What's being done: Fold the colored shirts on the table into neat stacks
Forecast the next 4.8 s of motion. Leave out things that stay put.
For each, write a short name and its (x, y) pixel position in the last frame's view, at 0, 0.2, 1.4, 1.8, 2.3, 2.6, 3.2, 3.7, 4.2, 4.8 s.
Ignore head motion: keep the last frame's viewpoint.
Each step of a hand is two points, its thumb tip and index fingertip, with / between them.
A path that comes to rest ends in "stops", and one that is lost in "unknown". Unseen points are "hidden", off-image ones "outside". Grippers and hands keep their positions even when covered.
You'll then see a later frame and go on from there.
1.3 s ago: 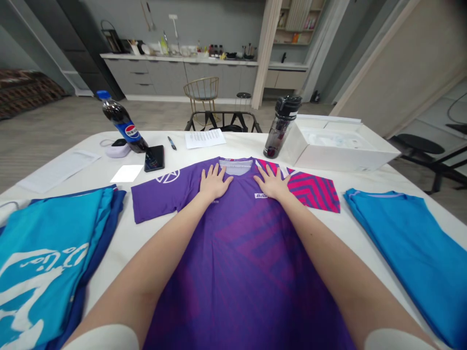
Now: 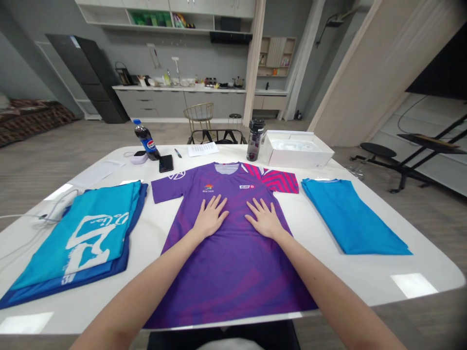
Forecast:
purple shirt with pink-striped sleeve: (230, 233) (230, 233) (230, 233) (235, 229) (238, 230) (238, 222) (228, 229) stops
left hand: (226, 210)/(225, 198) (209, 214)/(206, 202) (242, 191)/(246, 187) (255, 165)/(258, 162) (254, 167)/(255, 167) (250, 159)/(250, 159) (225, 171)/(224, 175) (210, 160)/(210, 162) (202, 169)/(202, 169) (222, 183)/(219, 176)
right hand: (246, 214)/(248, 201) (246, 216)/(248, 202) (282, 186)/(280, 186) (289, 171)/(289, 169) (295, 171)/(296, 175) (257, 147)/(261, 153) (250, 169)/(245, 167) (248, 168)/(245, 167) (245, 155)/(246, 155) (234, 180)/(236, 172)

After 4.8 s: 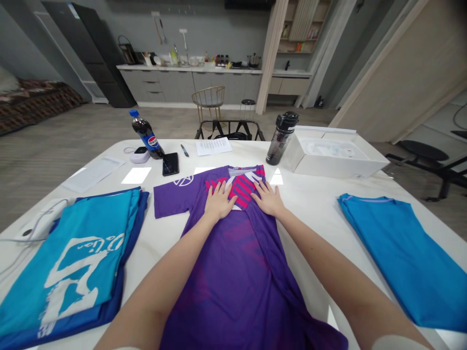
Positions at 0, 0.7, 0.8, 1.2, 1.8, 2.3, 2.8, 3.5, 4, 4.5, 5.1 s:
purple shirt with pink-striped sleeve: (237, 248) (232, 275) (233, 281) (232, 296) (226, 291) (225, 299) (230, 274) (230, 274) (228, 256) (218, 239) (231, 242)
left hand: (236, 196)/(232, 185) (250, 223)/(256, 220) (257, 242)/(264, 240) (271, 276)/(276, 273) (262, 341)/(270, 331) outside outside/(281, 323) (236, 211)/(232, 198) (165, 188)/(168, 179) (164, 183)/(161, 189) (226, 177)/(229, 177)
right hand: (251, 194)/(253, 182) (277, 271)/(275, 252) (286, 294)/(284, 270) outside outside outside (287, 348)/(278, 308) (249, 214)/(248, 201) (222, 185)/(221, 181) (200, 172)/(199, 173) (250, 177)/(252, 183)

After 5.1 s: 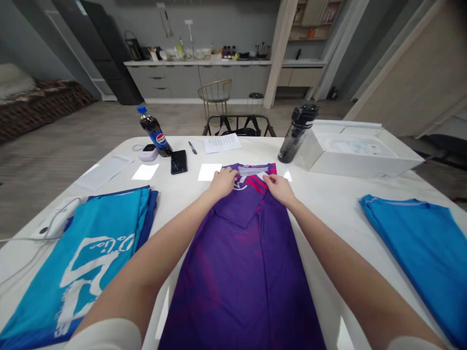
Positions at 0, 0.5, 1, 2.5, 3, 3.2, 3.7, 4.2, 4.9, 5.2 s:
purple shirt with pink-striped sleeve: (244, 248) (244, 245) (254, 239) (253, 310) (260, 338) (264, 314) (264, 287) (263, 285) (266, 261) (259, 220)
left hand: (236, 177)/(240, 176) (226, 175)/(225, 174) (234, 165)/(234, 166) (189, 335)/(189, 324) outside outside outside outside (238, 312)/(244, 304) (239, 205)/(237, 207)
right hand: (263, 177)/(264, 183) (259, 194)/(262, 199) (276, 173)/(283, 176) (225, 264)/(220, 257) (242, 273)/(238, 264) (256, 275)/(250, 268) (258, 300)/(247, 286) outside/(278, 342) (333, 308)/(324, 300) (284, 203)/(288, 212)

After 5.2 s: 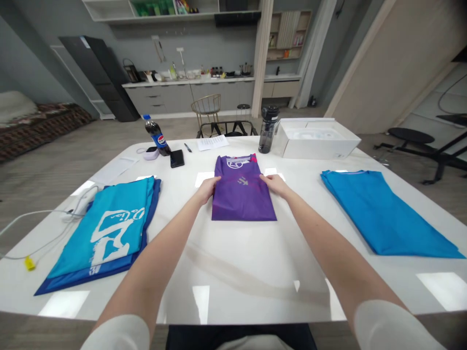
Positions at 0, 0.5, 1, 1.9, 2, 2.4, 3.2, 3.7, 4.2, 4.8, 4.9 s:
purple shirt with pink-striped sleeve: (242, 192) (241, 179) (240, 178) (240, 180) (240, 180) (240, 180) (238, 181) (241, 199) (246, 230) stops
left hand: (224, 177)/(224, 181) (222, 153)/(222, 152) (221, 157)/(219, 148) (235, 167)/(233, 162) (235, 168)/(236, 165) (238, 184)/(235, 176) (212, 208)/(219, 200) (209, 230)/(215, 230) (220, 201)/(217, 196) (221, 192)/(218, 189) (221, 192)/(219, 190)
right hand: (259, 175)/(263, 183) (259, 154)/(260, 158) (251, 151)/(251, 151) (241, 165)/(244, 160) (242, 168)/(245, 163) (243, 184)/(246, 176) (264, 200)/(265, 195) (276, 222)/(278, 227) (266, 198)/(273, 197) (262, 189)/(263, 188) (264, 188)/(264, 188)

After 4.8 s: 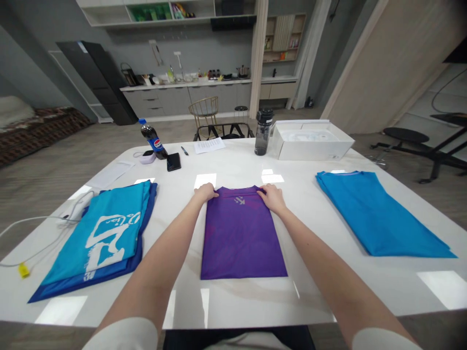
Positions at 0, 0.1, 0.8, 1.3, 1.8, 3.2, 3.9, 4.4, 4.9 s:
purple shirt with pink-striped sleeve: (242, 231) (242, 231) (279, 254) outside (381, 216) (371, 212) stops
turquoise shirt with white print: (106, 233) (106, 233) (106, 233) (106, 233) hidden (115, 224) (193, 205) (253, 226) (254, 227)
left hand: (218, 195)/(215, 192) (218, 195)/(216, 193) (243, 195)/(243, 193) (453, 194)/(422, 193) (326, 182)/(320, 176) (109, 210)/(109, 209) (246, 232)/(249, 237) (246, 199)/(240, 189) (243, 198)/(240, 188)
right hand: (259, 191)/(259, 191) (260, 191)/(260, 191) (329, 217)/(322, 212) outside (384, 180)/(392, 173) (164, 216)/(169, 216) (250, 184)/(251, 184) (258, 232)/(256, 218) (258, 197)/(264, 193)

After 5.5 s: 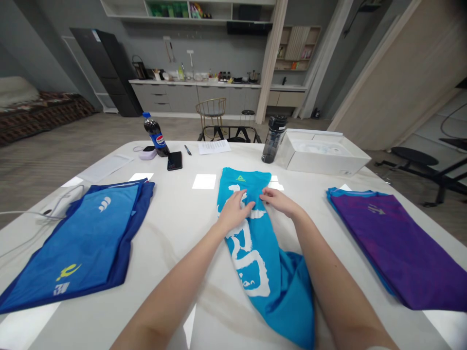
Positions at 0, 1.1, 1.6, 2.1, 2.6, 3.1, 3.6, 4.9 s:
turquoise shirt with white print: (257, 243) (218, 239) (221, 232) (217, 231) (214, 233) (233, 228) (239, 224) (250, 207)
left hand: (253, 203)/(248, 190) (207, 198)/(206, 195) (162, 176)/(157, 172) (192, 189)/(194, 184) (195, 190)/(198, 187) (198, 188)/(193, 186) (211, 194)/(204, 185) (246, 208)/(251, 202)
right hand: (258, 197)/(260, 199) (231, 242)/(226, 243) (221, 196)/(224, 191) (202, 185)/(211, 187) (205, 183)/(209, 182) (311, 182)/(314, 187) (267, 190)/(269, 186) (268, 201)/(269, 203)

